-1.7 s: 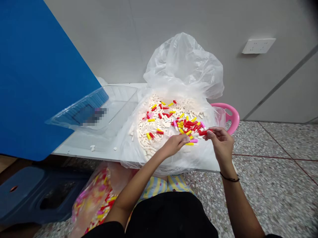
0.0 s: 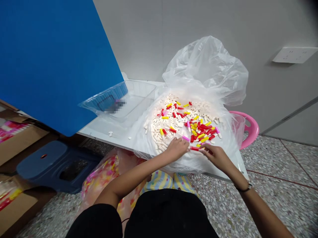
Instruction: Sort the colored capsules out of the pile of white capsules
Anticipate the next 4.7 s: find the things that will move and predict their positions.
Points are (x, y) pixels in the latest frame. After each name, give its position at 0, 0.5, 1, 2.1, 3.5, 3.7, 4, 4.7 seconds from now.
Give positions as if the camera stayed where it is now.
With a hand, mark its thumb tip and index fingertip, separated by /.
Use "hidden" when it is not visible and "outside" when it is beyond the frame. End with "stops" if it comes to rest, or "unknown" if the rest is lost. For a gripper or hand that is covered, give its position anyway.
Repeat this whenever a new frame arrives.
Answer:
red capsule: (195, 149) (188, 142) hidden hidden hidden hidden hidden hidden
yellow capsule: (200, 145) (198, 144) (214, 132) (194, 146) (190, 140) stops
left hand: (189, 151)/(187, 147) (179, 121)/(178, 119) (194, 130)/(196, 131) (184, 135)/(187, 136) (179, 124)/(178, 123) (184, 126)/(186, 131) (180, 129)/(182, 131) (166, 125)/(164, 123)
right hand: (200, 149)/(201, 151) (201, 145)/(199, 144) (212, 132)/(215, 125) (196, 151)/(195, 148) (206, 140)/(200, 134) (205, 139)/(198, 132) (204, 138)/(203, 132) (205, 139)/(204, 135)

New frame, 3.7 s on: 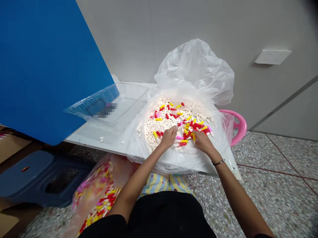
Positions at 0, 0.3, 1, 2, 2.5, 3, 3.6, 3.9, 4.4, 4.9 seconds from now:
red capsule: hidden hidden (197, 135) (191, 139) (188, 149) (188, 153) (185, 149) (182, 144) stops
left hand: (177, 128)/(179, 132) (173, 131)/(175, 133) (160, 128)/(157, 126) (184, 131)/(181, 136) (181, 141)/(181, 141) (178, 142)/(177, 141) (175, 140)/(175, 141) (168, 130)/(170, 130) (163, 125)/(163, 124) (173, 125)/(170, 131)
right hand: (197, 139)/(191, 132) (196, 138)/(196, 132) (198, 139)/(197, 135) (191, 138)/(191, 136) (189, 147)/(188, 157) (189, 150)/(191, 153) (186, 152)/(185, 150) (186, 140)/(187, 140) (201, 137)/(199, 133) (204, 128)/(201, 129)

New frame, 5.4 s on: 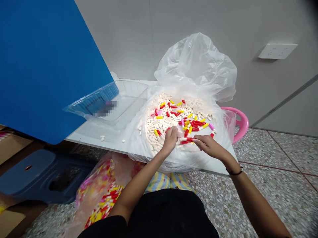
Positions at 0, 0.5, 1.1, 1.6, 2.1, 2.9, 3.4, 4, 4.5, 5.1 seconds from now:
red capsule: (190, 139) (194, 141) (190, 143) (189, 148) (185, 142) hidden hidden hidden hidden hidden
red capsule: hidden hidden hidden (203, 139) (202, 137) (205, 129) (193, 138) (191, 146) (190, 143) (184, 142)
left hand: (177, 127)/(176, 134) (179, 130)/(178, 137) (180, 135)/(180, 142) (179, 138)/(181, 143) (176, 129)/(175, 128) (187, 126)/(182, 130) (183, 129)/(185, 136) (182, 134)/(183, 137) (183, 139)/(182, 137) (157, 123)/(156, 120)
right hand: (194, 139)/(199, 148) (192, 145)/(197, 149) (193, 143)/(192, 146) (193, 151)/(192, 153) (199, 138)/(199, 136) (209, 125)/(211, 126) (194, 140)/(193, 134) (194, 150)/(193, 148) (194, 144)/(194, 149) (205, 138)/(202, 133)

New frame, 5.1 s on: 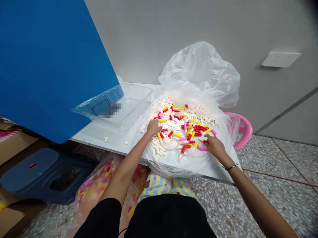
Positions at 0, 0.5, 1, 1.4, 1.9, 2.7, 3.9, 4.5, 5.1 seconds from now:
red capsule: (210, 137) (206, 133) (196, 145) (198, 149) (193, 157) (186, 145) hidden hidden hidden
pink capsule: (214, 132) (214, 132) (214, 132) (214, 132) (214, 132) (212, 132) (209, 123) (201, 140) (200, 151)
left hand: (161, 126)/(159, 123) (181, 125)/(176, 125) (190, 139)/(186, 150) (187, 140)/(182, 150) (189, 151)/(186, 154) (178, 117)/(181, 111) (193, 131)/(191, 136) (195, 144)/(191, 142) (194, 151)/(190, 149)
right hand: (208, 142)/(205, 137) (202, 134)/(203, 132) (198, 142)/(200, 149) (197, 153)/(196, 147) (195, 156)/(195, 162) (211, 135)/(210, 129) (207, 124)/(209, 120) (205, 141)/(205, 147) (203, 154)/(205, 159)

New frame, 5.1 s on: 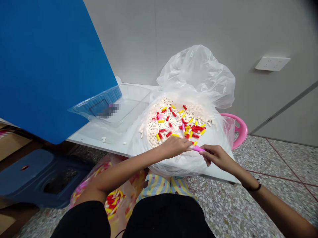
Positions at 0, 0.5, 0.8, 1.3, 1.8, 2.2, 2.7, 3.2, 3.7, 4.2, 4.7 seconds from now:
pink capsule: (198, 149) (199, 141) hidden hidden hidden hidden hidden hidden hidden hidden hidden
red capsule: hidden hidden hidden (192, 129) (189, 140) (187, 151) (186, 154) (186, 153) (192, 141) hidden hidden
left hand: (192, 150)/(187, 148) (182, 141)/(183, 138) (185, 149)/(187, 145) (176, 138)/(179, 137) (182, 139)/(185, 140) (181, 145)/(183, 141) (180, 145)/(184, 143) (182, 146)/(181, 150) (180, 136)/(183, 137) (171, 128)/(170, 128) (180, 137)/(181, 146)
right hand: (200, 153)/(203, 158) (201, 143)/(203, 150) (203, 138)/(201, 135) (192, 129)/(195, 124) (191, 140)/(194, 137) (188, 150)/(192, 158) (186, 154)/(189, 161) (190, 156)/(187, 157) (189, 143)/(190, 145) (208, 141)/(210, 140) (197, 130)/(196, 128)

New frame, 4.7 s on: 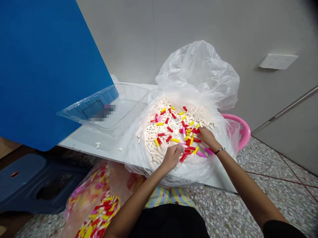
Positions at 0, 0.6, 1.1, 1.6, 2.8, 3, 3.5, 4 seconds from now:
red capsule with white tip: hidden (207, 163) (218, 175) (214, 181) (209, 178) (205, 171) (207, 173) hidden
red capsule: (196, 131) (199, 145) (205, 155) (203, 160) (202, 169) (199, 160) (198, 160) (200, 157)
left hand: (181, 145)/(182, 154) (179, 139)/(182, 141) (186, 144)/(188, 146) (189, 143)/(186, 146) (196, 159)/(197, 157) (194, 149)/(193, 152) (194, 147)/(191, 150) (204, 153)/(193, 157)
right hand: (199, 134)/(198, 132) (198, 150)/(197, 154) (204, 160)/(207, 167) (203, 163)/(207, 170) (201, 164)/(205, 174) (200, 164)/(201, 164) (201, 164)/(202, 165) (205, 162)/(202, 157)

